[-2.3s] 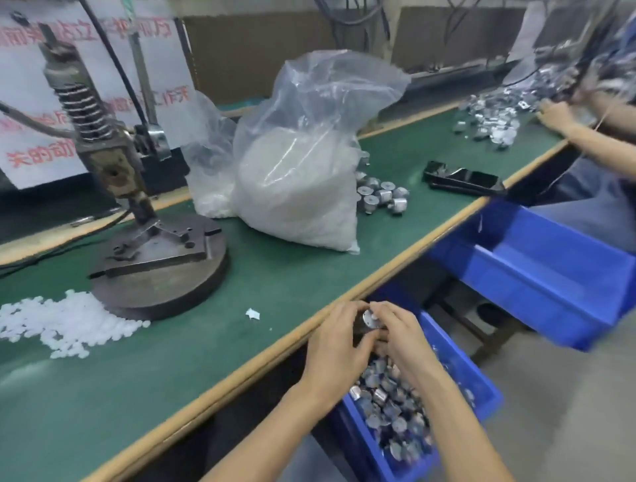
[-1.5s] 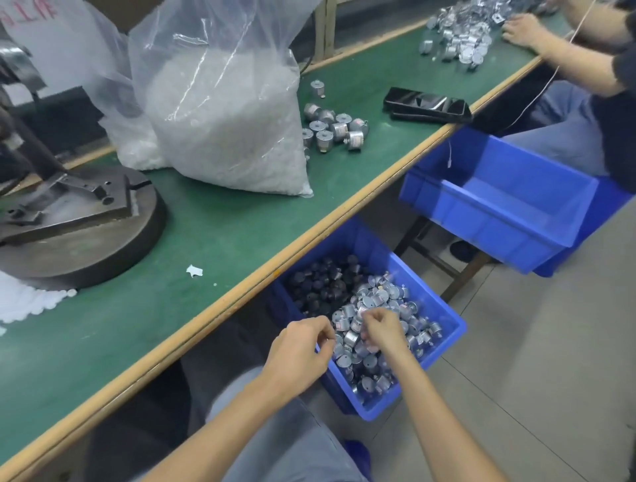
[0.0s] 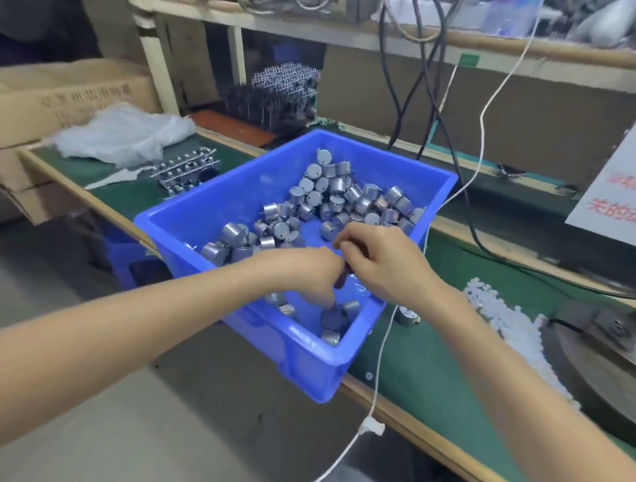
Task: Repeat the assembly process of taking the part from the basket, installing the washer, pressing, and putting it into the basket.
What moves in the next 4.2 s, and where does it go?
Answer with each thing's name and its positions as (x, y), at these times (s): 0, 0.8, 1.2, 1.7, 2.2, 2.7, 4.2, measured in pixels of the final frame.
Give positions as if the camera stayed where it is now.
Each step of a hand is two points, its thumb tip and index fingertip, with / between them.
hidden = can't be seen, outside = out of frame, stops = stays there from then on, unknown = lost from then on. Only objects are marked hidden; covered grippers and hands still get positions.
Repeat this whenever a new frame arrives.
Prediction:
small silver cylindrical motor: hidden (460, 241) (558, 360) (541, 377) (520, 368) (510, 367) outside
left hand: (336, 301)/(340, 283) (473, 238)/(433, 234) (474, 337)/(481, 326) (494, 350)/(491, 353) (493, 353)/(498, 360) (488, 351)/(499, 347) outside
right hand: (346, 241)/(334, 249) (433, 251)/(458, 224) (535, 360)/(558, 343) (530, 381)/(548, 366) (515, 369)/(524, 356) (507, 369)/(504, 353) outside

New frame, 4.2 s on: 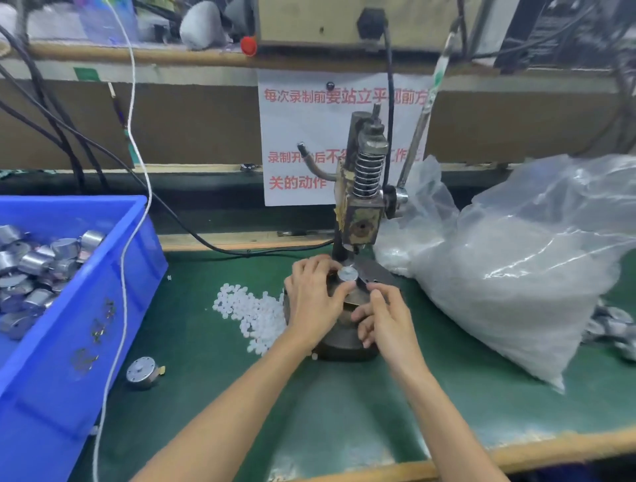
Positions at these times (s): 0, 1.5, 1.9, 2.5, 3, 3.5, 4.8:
small silver cylindrical motor: (347, 276) (372, 326) (476, 469) outside hidden hidden hidden
small white plastic washer: (347, 271) (372, 324) (479, 466) hidden hidden hidden hidden
left hand: (353, 279)/(341, 267) (385, 337)/(369, 315) outside/(484, 462) outside outside/(539, 477) (280, 326)/(287, 288) outside
right hand: (373, 290)/(362, 286) (387, 332)/(381, 326) (473, 447)/(474, 470) outside outside (370, 337)/(362, 346) (21, 301)/outside

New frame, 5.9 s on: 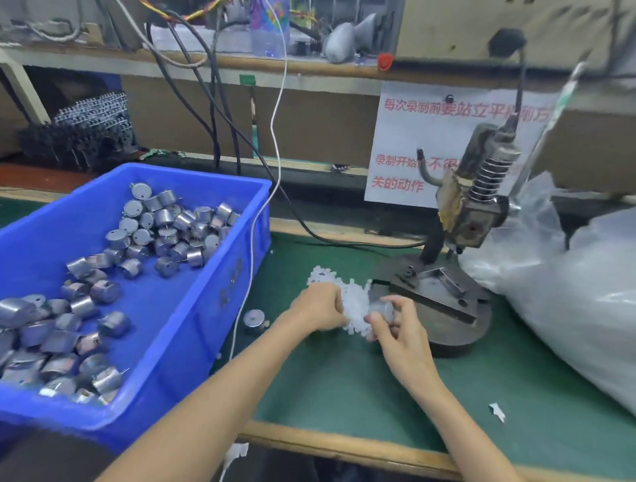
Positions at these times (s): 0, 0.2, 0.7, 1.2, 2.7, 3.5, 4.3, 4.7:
small silver cylindrical motor: (382, 312) (379, 332) (370, 338) (361, 339) (426, 293) (439, 276) (435, 284) (475, 358)
metal press lever with green and white tape: (550, 124) (550, 124) (550, 124) (550, 124) (550, 124) (579, 115) (548, 139) (548, 139)
small white plastic washer: hidden hidden hidden hidden (429, 291) (440, 274) (437, 281) (478, 354)
left hand: (344, 316)/(342, 310) (345, 331)/(343, 328) (352, 339)/(354, 342) (340, 343)/(351, 328) (432, 300)/(429, 277) (443, 281)/(441, 264) (443, 289)/(433, 275) (485, 374)/(481, 349)
right hand: (369, 315)/(378, 303) (366, 339)/(372, 326) (370, 342)/(369, 327) (358, 343)/(357, 329) (431, 319)/(421, 314) (558, 102)/(561, 106) (511, 233)/(522, 210) (479, 346)/(458, 349)

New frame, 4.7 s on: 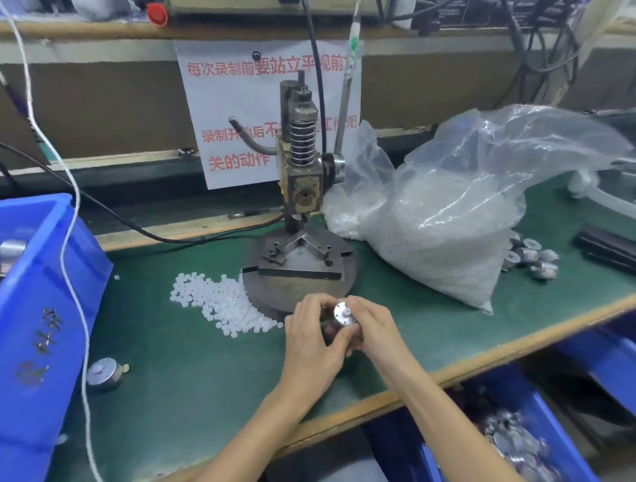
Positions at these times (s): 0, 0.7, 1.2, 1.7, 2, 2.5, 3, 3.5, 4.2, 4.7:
small silver cylindrical motor: (343, 315) (508, 470) hidden hidden hidden hidden hidden hidden hidden hidden
small silver cylindrical motor: hidden hidden hidden hidden hidden hidden outside (253, 306) (257, 334) (250, 342)
left hand: (353, 326)/(342, 307) (532, 471)/(516, 440) (510, 454)/(506, 444) (348, 314)/(354, 308) (168, 319)/(171, 303) outside outside (203, 316)/(212, 295) (242, 348)/(242, 337) (249, 373)/(233, 340)
right hand: (346, 301)/(328, 312) (512, 460)/(503, 464) (511, 464)/(508, 454) (404, 302)/(397, 302) (197, 331)/(176, 341) outside outside (252, 301)/(238, 302) (258, 336)/(250, 323) (250, 342)/(241, 324)

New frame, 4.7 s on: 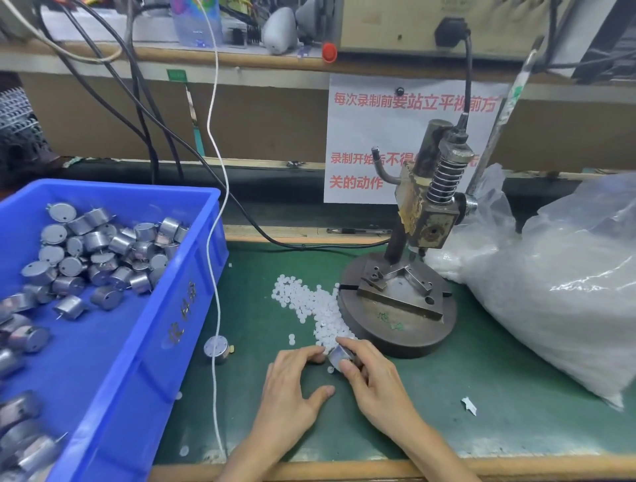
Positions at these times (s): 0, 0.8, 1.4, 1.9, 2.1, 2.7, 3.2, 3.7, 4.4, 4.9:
small silver cylindrical motor: (341, 358) (340, 357) (337, 357) (337, 359) (349, 348) (402, 277) (404, 276) (403, 277) (476, 381) outside
metal press lever with green and white tape: (505, 114) (505, 114) (505, 114) (505, 114) (505, 114) (505, 114) (502, 122) (562, 199) (496, 127) (496, 127)
small white plastic washer: hidden hidden hidden (327, 364) (348, 344) (403, 273) (404, 273) (403, 275) (478, 379) outside
left hand: (336, 389)/(330, 352) (336, 387)/(329, 339) (335, 387)/(331, 350) (331, 373)/(332, 366) (346, 359)/(360, 337) (407, 288)/(397, 260) (411, 279)/(401, 259) (408, 278)/(398, 261) (494, 401)/(487, 377) outside
right hand: (341, 358)/(335, 338) (335, 391)/(318, 346) (334, 384)/(319, 354) (334, 366)/(330, 346) (342, 355)/(343, 340) (418, 302)/(415, 273) (497, 127)/(516, 90) (514, 185)/(518, 190) (482, 369)/(461, 377) outside

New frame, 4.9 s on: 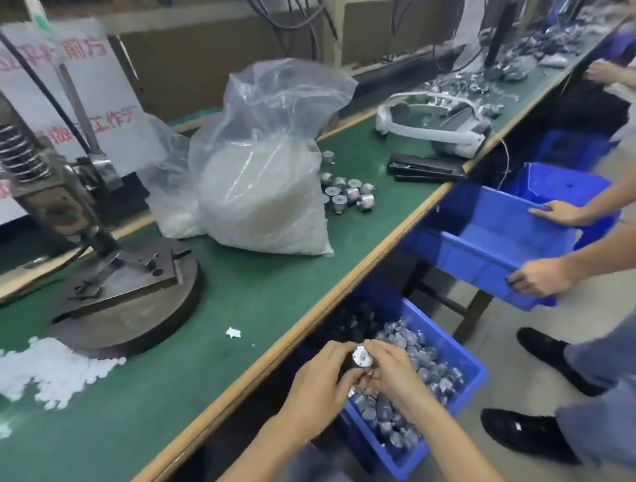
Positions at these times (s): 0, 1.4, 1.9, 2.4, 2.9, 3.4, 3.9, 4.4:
small silver cylindrical motor: hidden hidden hidden hidden outside outside (9, 411) (11, 430)
left hand: (360, 366)/(361, 343) (139, 379)/(153, 363) outside outside outside outside outside/(3, 434) (27, 462)/outside
right hand: (362, 344)/(351, 355) (150, 282)/(135, 289) outside outside outside outside (8, 418)/outside (7, 430)/outside

